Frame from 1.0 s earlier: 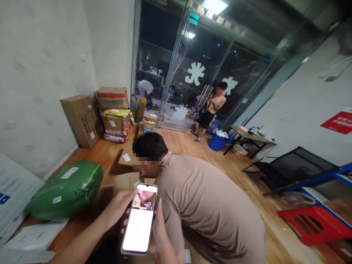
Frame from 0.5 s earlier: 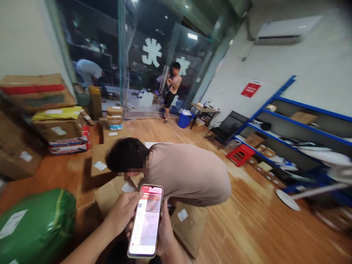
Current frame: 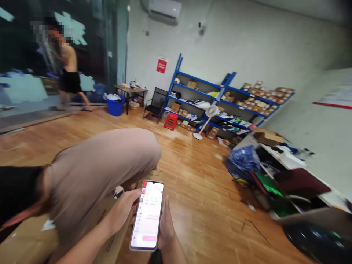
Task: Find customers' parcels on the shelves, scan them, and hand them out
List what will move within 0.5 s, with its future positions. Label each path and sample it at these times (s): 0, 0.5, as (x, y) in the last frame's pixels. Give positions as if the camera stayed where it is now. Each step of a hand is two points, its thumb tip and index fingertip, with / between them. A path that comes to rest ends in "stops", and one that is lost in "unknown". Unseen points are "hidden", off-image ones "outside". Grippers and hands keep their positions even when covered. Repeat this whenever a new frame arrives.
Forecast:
smartphone: (147, 216) (231, 193)
left hand: (145, 189)/(142, 205) (230, 184)/(227, 186)
right hand: (166, 193)/(137, 202) (240, 184)/(220, 181)

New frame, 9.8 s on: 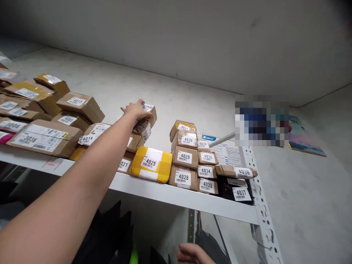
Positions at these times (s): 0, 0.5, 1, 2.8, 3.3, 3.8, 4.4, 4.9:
small cardboard box 4022: (147, 112) (116, 107) (109, 117) stops
yellow parcel 4025: (151, 164) (151, 164) (151, 164) hidden hidden hidden hidden (62, 227)
stack of small numbered parcels: (199, 161) (199, 161) (199, 161) (199, 161) (199, 161) (197, 162) (197, 161) (178, 157)
left hand: (152, 115)/(144, 104) (124, 112)/(112, 99) (128, 111)/(112, 100) unknown

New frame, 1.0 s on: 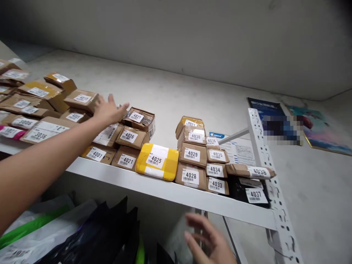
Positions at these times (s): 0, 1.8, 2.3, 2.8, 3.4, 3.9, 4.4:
yellow parcel 4025: (157, 161) hidden hidden hidden hidden (69, 222) (69, 222)
stack of small numbered parcels: (206, 160) (206, 160) (206, 160) (204, 159) (205, 159) (184, 154) (172, 152)
right hand: (188, 219)/(188, 209) (178, 179)/(203, 169) (188, 180)/(207, 169) (239, 189)/(276, 181) (233, 186)/(261, 167) (206, 179)/(231, 162) (191, 175)/(219, 158)

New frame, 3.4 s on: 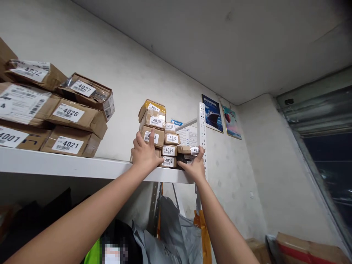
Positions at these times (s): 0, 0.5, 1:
stack of small numbered parcels: (163, 142) (146, 138) (132, 136)
left hand: (161, 157)/(152, 130) (140, 154)/(132, 126) (127, 150)/(121, 125)
right hand: (181, 161)/(199, 147) (162, 158)/(182, 144) (150, 156)/(174, 140)

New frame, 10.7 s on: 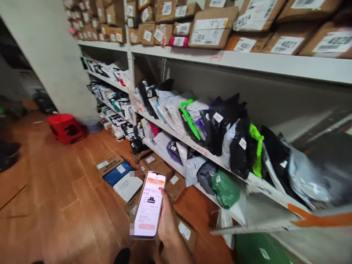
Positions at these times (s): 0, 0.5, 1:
smartphone: (150, 205) (152, 214) (171, 215)
right hand: (161, 188)/(154, 187) (161, 191)/(152, 191) (179, 195)/(171, 195)

